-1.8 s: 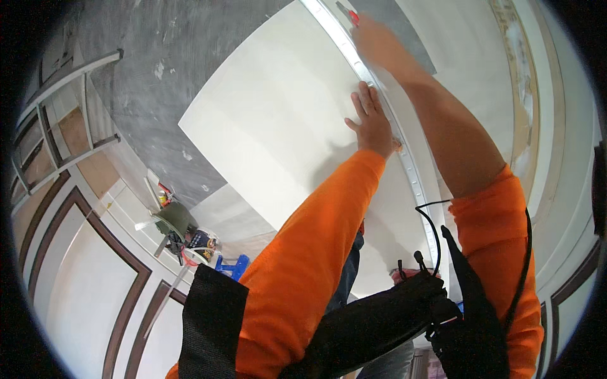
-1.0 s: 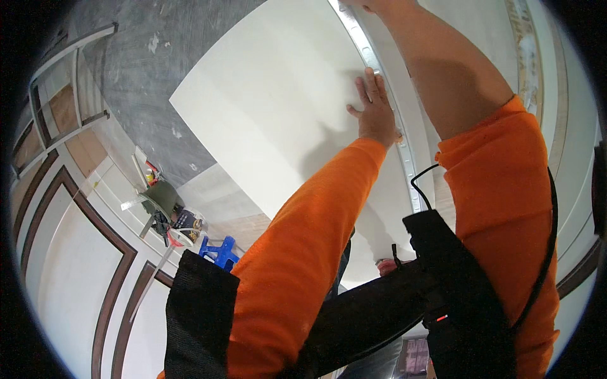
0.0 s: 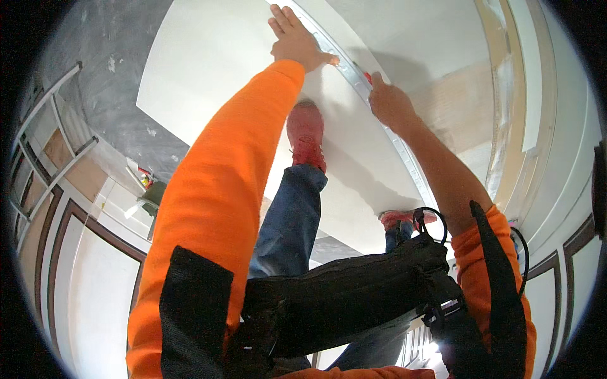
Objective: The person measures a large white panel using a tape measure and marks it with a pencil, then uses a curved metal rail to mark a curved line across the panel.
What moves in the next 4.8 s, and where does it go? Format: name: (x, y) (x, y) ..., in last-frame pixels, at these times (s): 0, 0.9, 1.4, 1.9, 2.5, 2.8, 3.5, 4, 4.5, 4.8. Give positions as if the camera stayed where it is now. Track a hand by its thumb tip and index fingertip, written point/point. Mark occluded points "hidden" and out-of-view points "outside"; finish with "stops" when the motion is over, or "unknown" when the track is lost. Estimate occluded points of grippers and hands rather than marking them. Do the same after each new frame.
long silver metal rail: (355, 79) (361, 69) (374, 66) (347, 71) (336, 85) (325, 77) (318, 81) (329, 100) (339, 104) (334, 103)
red utility knife: (367, 77) hidden hidden (361, 70) (435, 215) (404, 149) (393, 127) (436, 224) (409, 155) (406, 157)
left hand: (338, 60)/(287, 9) (344, 66)/(304, 16) (349, 60)/(307, 7) (337, 59)/(283, 8) (297, 42)/outside (302, 44)/(266, 1) (308, 46)/(263, 7) (292, 35)/(253, 9) (365, 117)/(338, 70) (359, 112)/(333, 67)
right hand: (376, 92)/(378, 82) outside outside (368, 85)/(371, 77) (431, 223)/(438, 214) (407, 161)/(409, 151) (397, 138)/(396, 131) (435, 233)/(438, 227) (410, 166)/(413, 159) (407, 169)/(409, 161)

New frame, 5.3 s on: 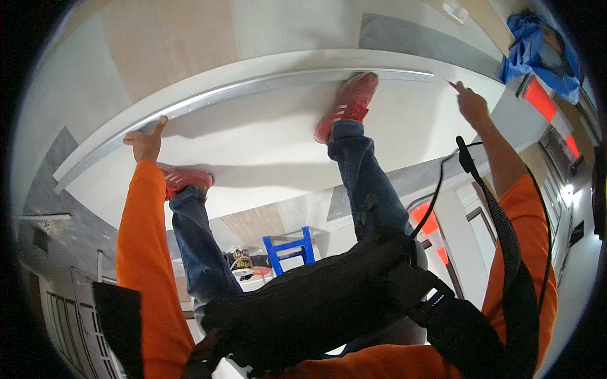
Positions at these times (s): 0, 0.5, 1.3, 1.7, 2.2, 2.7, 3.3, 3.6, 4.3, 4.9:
long silver metal rail: (218, 95) (207, 96) (226, 92) (233, 85) outside (181, 20) stops
red utility knife: (454, 86) (237, 84) (446, 86) (309, 77) outside (438, 155) hidden hidden hidden (142, 73)
large white panel: (285, 133) (285, 133) (285, 133) (285, 133) (285, 133) (285, 133) (285, 133) (285, 133) (285, 133) (259, 60)
left hand: (161, 121)/(131, 121) (157, 126)/(121, 134) (159, 112)/(148, 126) (160, 104)/(162, 104) (159, 36)/(158, 41) (239, 308)/(232, 303) (363, 235)/(354, 226) (408, 202)/(397, 191) (353, 134)/(344, 97) (340, 82)/(335, 51)
right hand: (460, 96)/(459, 82) (257, 87)/(254, 79) (438, 90)/(442, 88) (325, 83)/(322, 69) (350, 2)/outside (428, 157)/(423, 161) unknown

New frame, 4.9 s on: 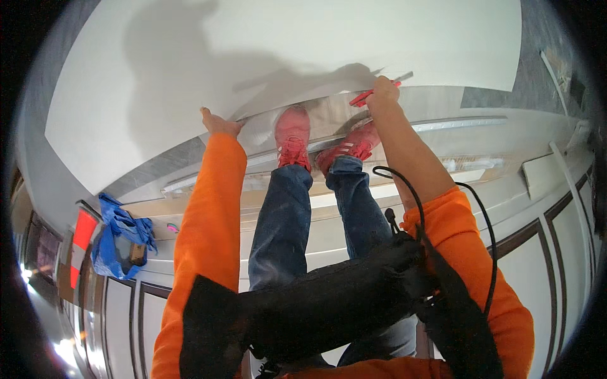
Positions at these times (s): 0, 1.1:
red utility knife: (377, 91) (464, 167)
large white panel: (270, 43) (98, 32)
left hand: (201, 106)/(216, 111) (116, 184)/(129, 170)
right hand: (377, 77)/(377, 78) (475, 135)/(473, 130)

